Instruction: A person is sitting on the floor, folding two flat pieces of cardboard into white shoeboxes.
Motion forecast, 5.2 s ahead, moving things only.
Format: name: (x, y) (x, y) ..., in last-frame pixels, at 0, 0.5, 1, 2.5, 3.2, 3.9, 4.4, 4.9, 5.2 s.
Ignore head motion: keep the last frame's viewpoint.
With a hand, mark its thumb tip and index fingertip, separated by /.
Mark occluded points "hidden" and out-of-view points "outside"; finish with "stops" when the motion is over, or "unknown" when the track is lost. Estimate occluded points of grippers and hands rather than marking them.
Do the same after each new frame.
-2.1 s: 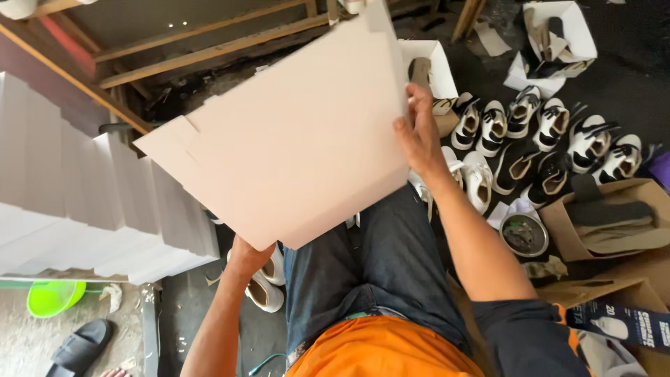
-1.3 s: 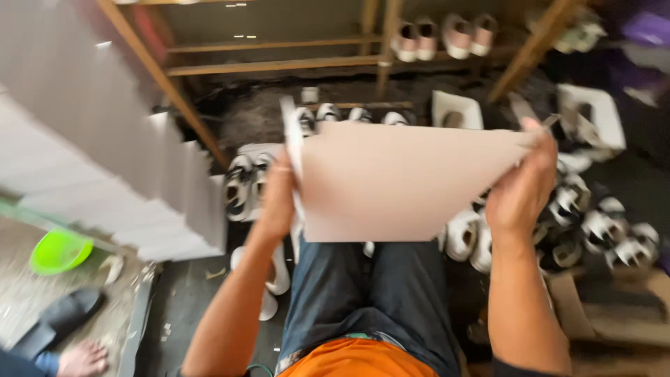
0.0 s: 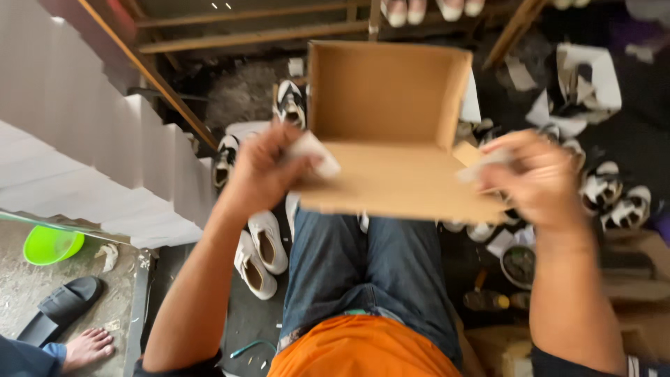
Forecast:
white cardboard shoebox: (389, 136) (367, 162) (363, 168) stops
left hand: (318, 158)/(311, 154) (329, 218)/(333, 205) (333, 218)/(332, 214) (324, 221)/(323, 218) (322, 222)/(326, 214) (324, 223)/(325, 216) (326, 224)/(327, 216) (328, 225)/(327, 220) (327, 232)/(337, 227)
right hand: (476, 170)/(484, 153) (413, 218)/(405, 214) (408, 219)/(402, 209) (414, 221)/(405, 208) (421, 219)/(416, 203) (425, 218)/(416, 209) (426, 211)/(417, 204) (414, 219)/(410, 216) (410, 220)/(402, 219)

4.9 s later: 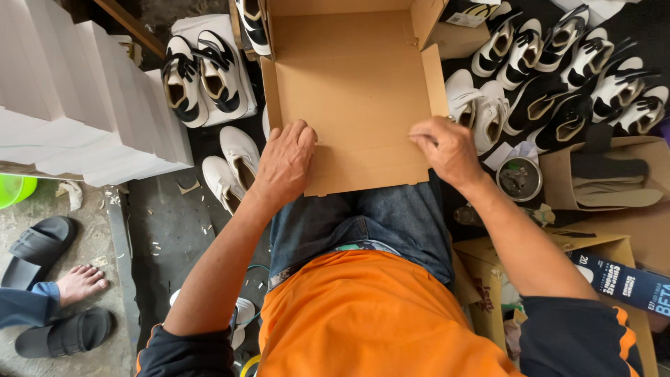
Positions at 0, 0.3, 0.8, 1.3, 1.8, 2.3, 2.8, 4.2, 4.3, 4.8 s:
white cardboard shoebox: (351, 82) (352, 79) (354, 81) (349, 69) (354, 68) (353, 70) (356, 65) (357, 129) (376, 151) (375, 213)
left hand: (311, 151)/(310, 145) (311, 158)/(322, 151) (326, 205)/(326, 144) (325, 141)/(324, 138) (327, 143)/(320, 145) (321, 161)/(314, 151) (319, 164)/(308, 152) (357, 205)/(354, 174) (320, 172)/(298, 119) (318, 98)/(317, 45)
right hand: (414, 136)/(410, 133) (411, 139)/(402, 138) (396, 191)/(410, 140) (405, 124)/(410, 120) (405, 148)/(408, 141) (402, 153)/(408, 147) (400, 156)/(407, 148) (425, 61)/(429, 54) (411, 51)/(408, 45) (316, 91)/(322, 76)

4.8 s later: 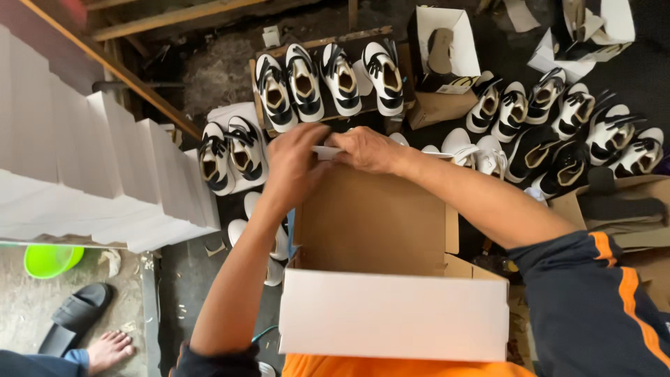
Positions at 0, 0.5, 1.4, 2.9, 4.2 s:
left hand: (330, 165)/(327, 127) (325, 167)/(325, 163) (315, 164)/(322, 161) (320, 162)/(322, 161) (310, 183)/(290, 140)
right hand: (328, 160)/(332, 148) (402, 165)/(404, 159) (402, 159)/(403, 160) (399, 158)/(401, 156) (413, 170)/(428, 131)

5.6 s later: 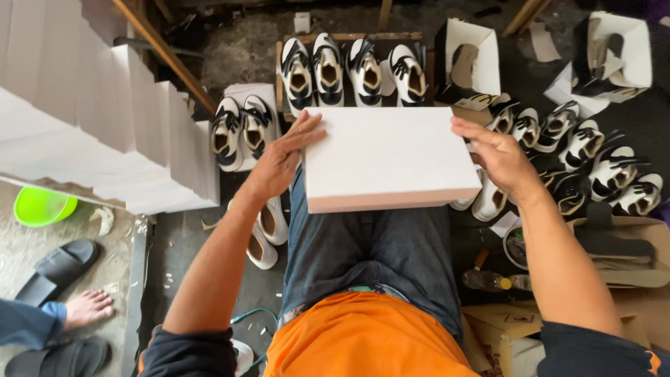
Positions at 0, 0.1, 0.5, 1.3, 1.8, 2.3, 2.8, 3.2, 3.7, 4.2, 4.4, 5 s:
white cardboard shoebox: (387, 157) (388, 156) (386, 159) (358, 168) (188, 236) (163, 275) (184, 264) hidden hidden hidden hidden hidden
left hand: (294, 152)/(327, 132) (321, 146)/(331, 124) (327, 153)/(301, 127) (311, 162)/(281, 150) (164, 293)/(151, 288) (145, 317)/(155, 318) (197, 287)/(172, 309) (298, 184)/(295, 169) (507, 202)/(520, 190) (492, 199)/(482, 195) (502, 219)/(491, 209) (513, 220)/(503, 207)
right hand: (475, 143)/(456, 128) (468, 150)/(452, 129) (456, 163)/(459, 142) (463, 151)/(438, 136) (416, 187)/(412, 182) (413, 188)/(408, 184) (411, 195)/(409, 188) (417, 216)/(417, 200) (572, 237)/(585, 223) outside outside outside

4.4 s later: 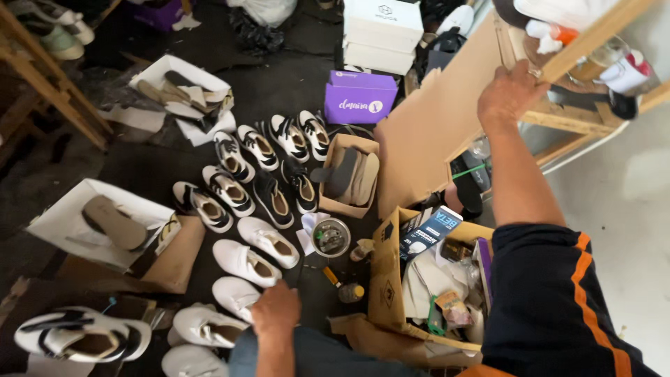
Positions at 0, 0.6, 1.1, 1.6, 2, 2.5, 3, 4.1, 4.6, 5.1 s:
white cardboard shoebox: (442, 120) (435, 128) (383, 151) (293, 190) outside outside outside outside outside outside
left hand: (297, 292)/(285, 294) (303, 301)/(287, 303) (270, 323)/(252, 312) outside outside outside outside outside outside outside
right hand: (498, 89)/(500, 81) (470, 83)/(515, 66) unknown

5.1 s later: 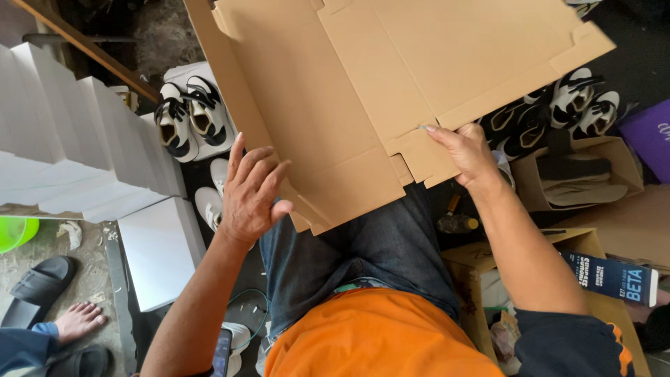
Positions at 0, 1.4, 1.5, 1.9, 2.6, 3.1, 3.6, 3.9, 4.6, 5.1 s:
white cardboard shoebox: (377, 89) (396, 98) (392, 96) (354, 106) (344, 111) (334, 111) (326, 104) (325, 105) (320, 84) (327, 83)
left hand: (292, 213)/(289, 161) (300, 165)/(281, 169) (303, 164)/(284, 169) (308, 163)/(295, 162) (315, 165)/(303, 169) (299, 147)/(292, 155) (292, 154)/(282, 133) (336, 212)/(309, 130) (326, 168)/(315, 156) (333, 148)/(330, 143)
right hand: (425, 129)/(428, 123) (471, 149)/(462, 154) (440, 163)/(449, 143) (381, 152)/(378, 161) (363, 146)/(364, 156) (322, 168)/(327, 123) (327, 158)/(326, 131) (335, 147)/(335, 141) (360, 147)/(344, 150) (364, 145)/(388, 121)

